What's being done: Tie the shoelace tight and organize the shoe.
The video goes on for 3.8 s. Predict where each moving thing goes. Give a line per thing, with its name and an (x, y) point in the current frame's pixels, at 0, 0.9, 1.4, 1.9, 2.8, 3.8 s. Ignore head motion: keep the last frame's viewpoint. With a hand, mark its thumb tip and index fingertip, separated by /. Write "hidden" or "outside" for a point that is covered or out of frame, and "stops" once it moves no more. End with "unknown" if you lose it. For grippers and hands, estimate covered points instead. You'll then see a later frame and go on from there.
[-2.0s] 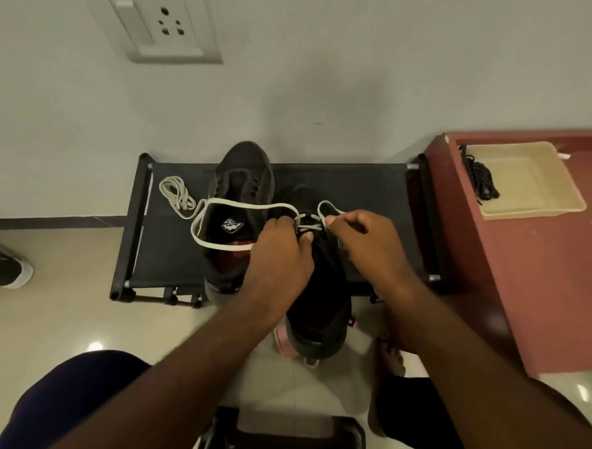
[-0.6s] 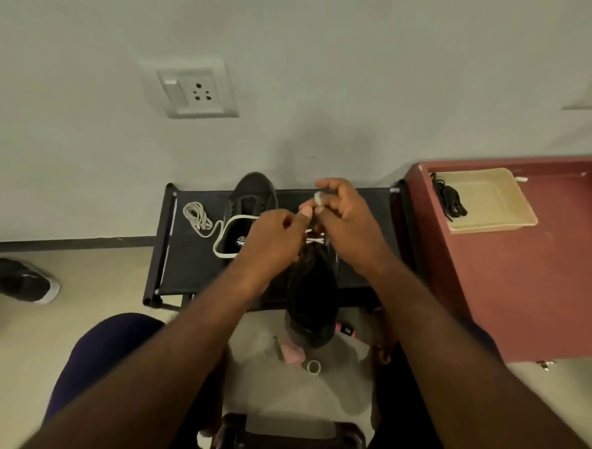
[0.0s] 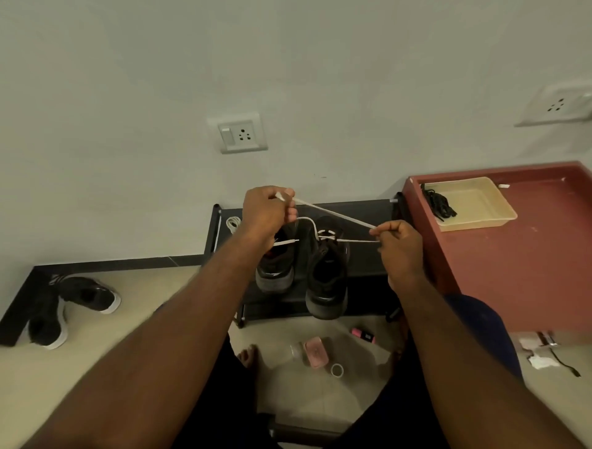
white shoelace: (327, 235) (310, 216) (323, 234) (323, 235) (316, 230) (313, 231)
left hand: (288, 191)/(296, 197) (328, 236)/(319, 195) (326, 246)/(315, 221) (328, 256)/(326, 235) (327, 256)/(324, 236) (325, 262)/(321, 254)
right hand: (381, 237)/(372, 231) (327, 225)/(320, 224) (350, 220)/(349, 215) (340, 227)/(339, 223) (321, 237)/(319, 237) (321, 235)/(321, 239)

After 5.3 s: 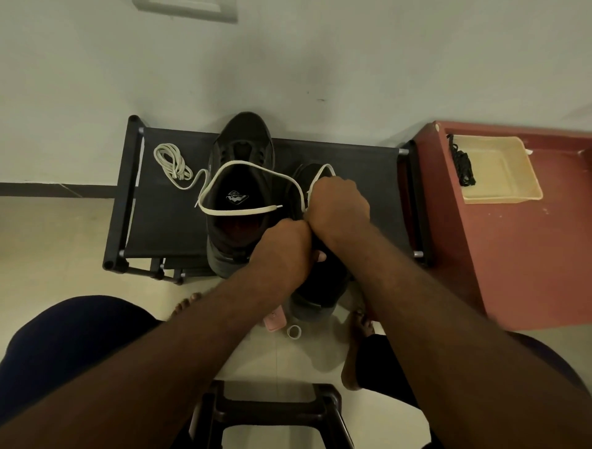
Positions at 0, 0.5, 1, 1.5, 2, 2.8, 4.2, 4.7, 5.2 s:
white shoelace: (302, 196) (301, 196) (295, 204) (299, 202) (310, 198) (318, 199) (315, 199) (318, 200) (321, 203)
black sneaker: (324, 257) (324, 254) (326, 248) (324, 244) (325, 243) (327, 246) (325, 239) stops
left hand: (319, 247)/(307, 244) (322, 248)/(309, 242) (323, 252)/(310, 231) (322, 250)/(306, 232) (329, 246)/(316, 214) (332, 242)/(318, 214) (333, 248)/(316, 222) (340, 251)/(317, 225) (329, 245)/(308, 196)
right hand: (310, 203)/(318, 196) (304, 202)/(314, 200) (305, 202)/(315, 191) (300, 216)/(317, 209) (335, 195)/(331, 202) (321, 218)/(332, 226) (331, 195)/(344, 218) (347, 153)/(361, 181) (362, 184)/(379, 212)

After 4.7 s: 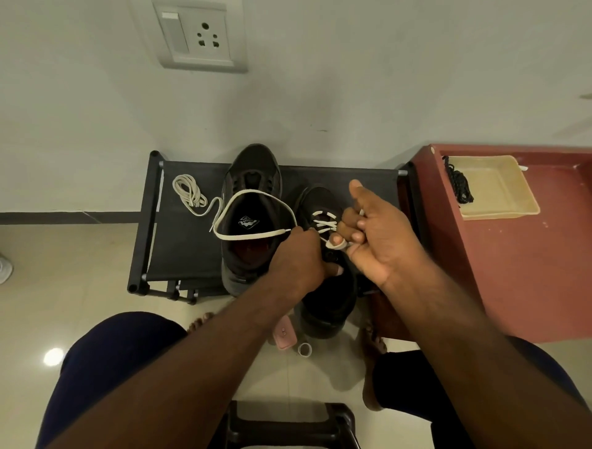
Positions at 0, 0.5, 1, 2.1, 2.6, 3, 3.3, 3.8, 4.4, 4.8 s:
white shoelace: (324, 225) (327, 227) (330, 227) (338, 218) (326, 219) (324, 215) (328, 215) (327, 209) (330, 209) (328, 216)
black sneaker: (329, 261) (331, 262) (330, 264) (328, 264) (328, 264) (331, 276) (338, 266) (337, 273) stops
left hand: (346, 270)/(324, 246) (335, 265)/(314, 219) (316, 242)/(314, 218) (342, 198)/(344, 212) (314, 191)/(287, 151) (354, 254)/(339, 221) (351, 241)/(333, 248) (351, 239)/(334, 222) (345, 244)/(338, 226) (346, 249)/(342, 229)
right hand: (348, 183)/(362, 207) (363, 210)/(379, 234) (351, 234)/(366, 252) (354, 207)/(348, 213) (391, 193)/(379, 205) (355, 214)/(348, 218) (357, 212)/(351, 217) (364, 224)/(359, 221) (365, 216)/(363, 212) (352, 216)/(351, 216)

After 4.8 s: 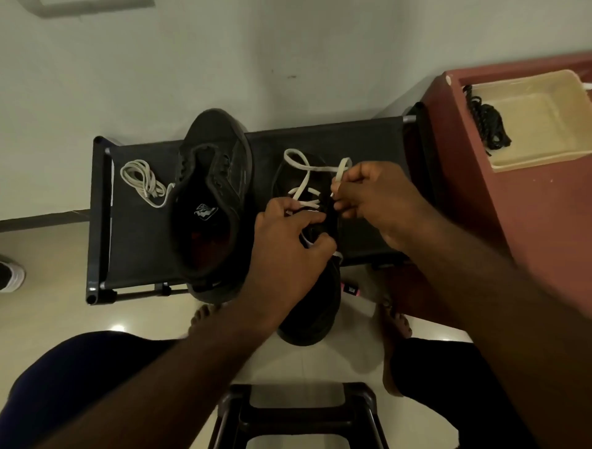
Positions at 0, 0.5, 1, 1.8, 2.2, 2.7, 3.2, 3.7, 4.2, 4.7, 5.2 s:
white shoelace: (303, 191) (305, 201) (303, 199) (304, 194) (303, 192) (303, 191) (302, 190) (302, 191) (303, 191) (307, 194) (317, 199)
black sneaker: (319, 264) (316, 247) (316, 244) (314, 243) (313, 238) stops
left hand: (326, 232)/(323, 206) (335, 237)/(332, 208) (333, 233)/(331, 206) (334, 231)/(331, 207) (329, 231)/(330, 210) (328, 229)/(333, 217) (327, 228)/(332, 210) (326, 226)/(332, 209) (327, 227)/(330, 206) (327, 226)/(333, 207) (327, 225)/(324, 200)
right hand: (334, 186)/(334, 187) (332, 190)/(330, 194) (326, 200)/(327, 202) (323, 213)/(324, 215) (323, 211)/(322, 213) (326, 224)/(321, 216) (328, 221)/(318, 204) (325, 191)/(316, 191) (333, 183)/(321, 196) (331, 225)/(330, 214) (360, 129)/(353, 129)

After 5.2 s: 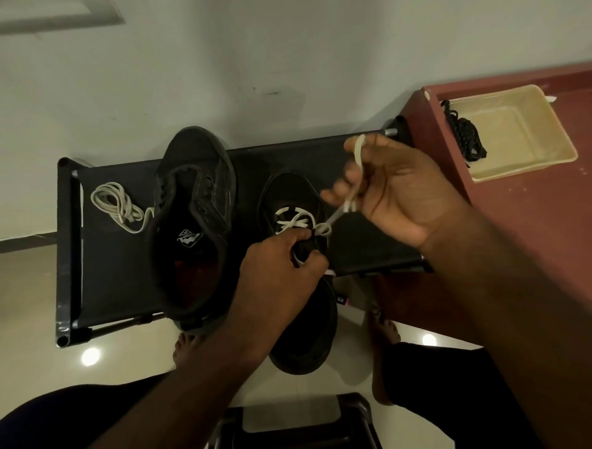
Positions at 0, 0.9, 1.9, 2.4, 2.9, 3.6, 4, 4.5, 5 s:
white shoelace: (309, 222) (301, 223) (292, 232) (299, 230) (296, 230) (288, 256) (285, 269) (285, 246) (288, 243)
black sneaker: (303, 257) (304, 256) (298, 271) (298, 271) (298, 271) (298, 271) (298, 271) (298, 271) (306, 267)
left hand: (319, 247)/(315, 220) (319, 249)/(324, 233) (222, 218)/(230, 199) (282, 237)/(276, 232) (282, 231)/(283, 214) (190, 190)/(186, 149) (253, 257)/(266, 249) (265, 245)/(231, 188) (295, 278)/(285, 255)
right hand: (350, 151)/(343, 151) (336, 176)/(357, 197) (311, 235)/(320, 243) (307, 228)/(313, 240) (319, 232)/(306, 234) (353, 244)/(335, 205) (336, 315)/(315, 316) (324, 253)/(306, 236) (396, 186)/(389, 180)

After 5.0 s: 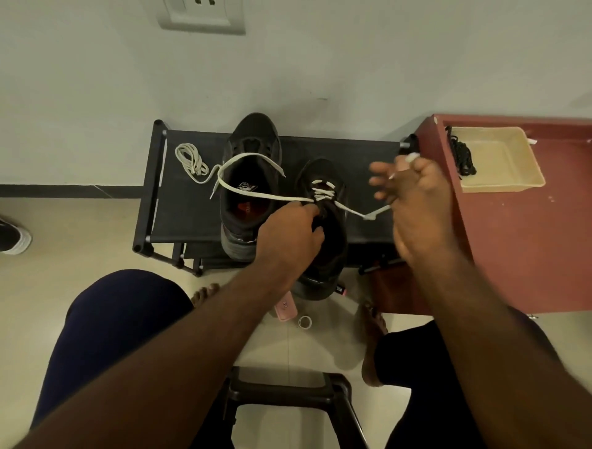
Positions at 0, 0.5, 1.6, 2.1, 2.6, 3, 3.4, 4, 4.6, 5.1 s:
white shoelace: (324, 194) (301, 206) (322, 194) (326, 189) (323, 189) (321, 188) (326, 186) (323, 188) (322, 185) (323, 191)
left hand: (323, 222)/(317, 208) (312, 231)/(308, 229) (317, 222)/(319, 211) (310, 210)/(311, 208) (315, 211)/(312, 193) (318, 207)/(314, 205) stops
right hand: (404, 162)/(400, 158) (313, 205)/(313, 210) (334, 227)/(317, 204) (321, 208)/(319, 210) (325, 209)/(324, 216) (330, 203)/(328, 211) (348, 176)/(351, 197) (337, 203)/(332, 193) (337, 179)/(347, 196) (338, 205)/(349, 201)

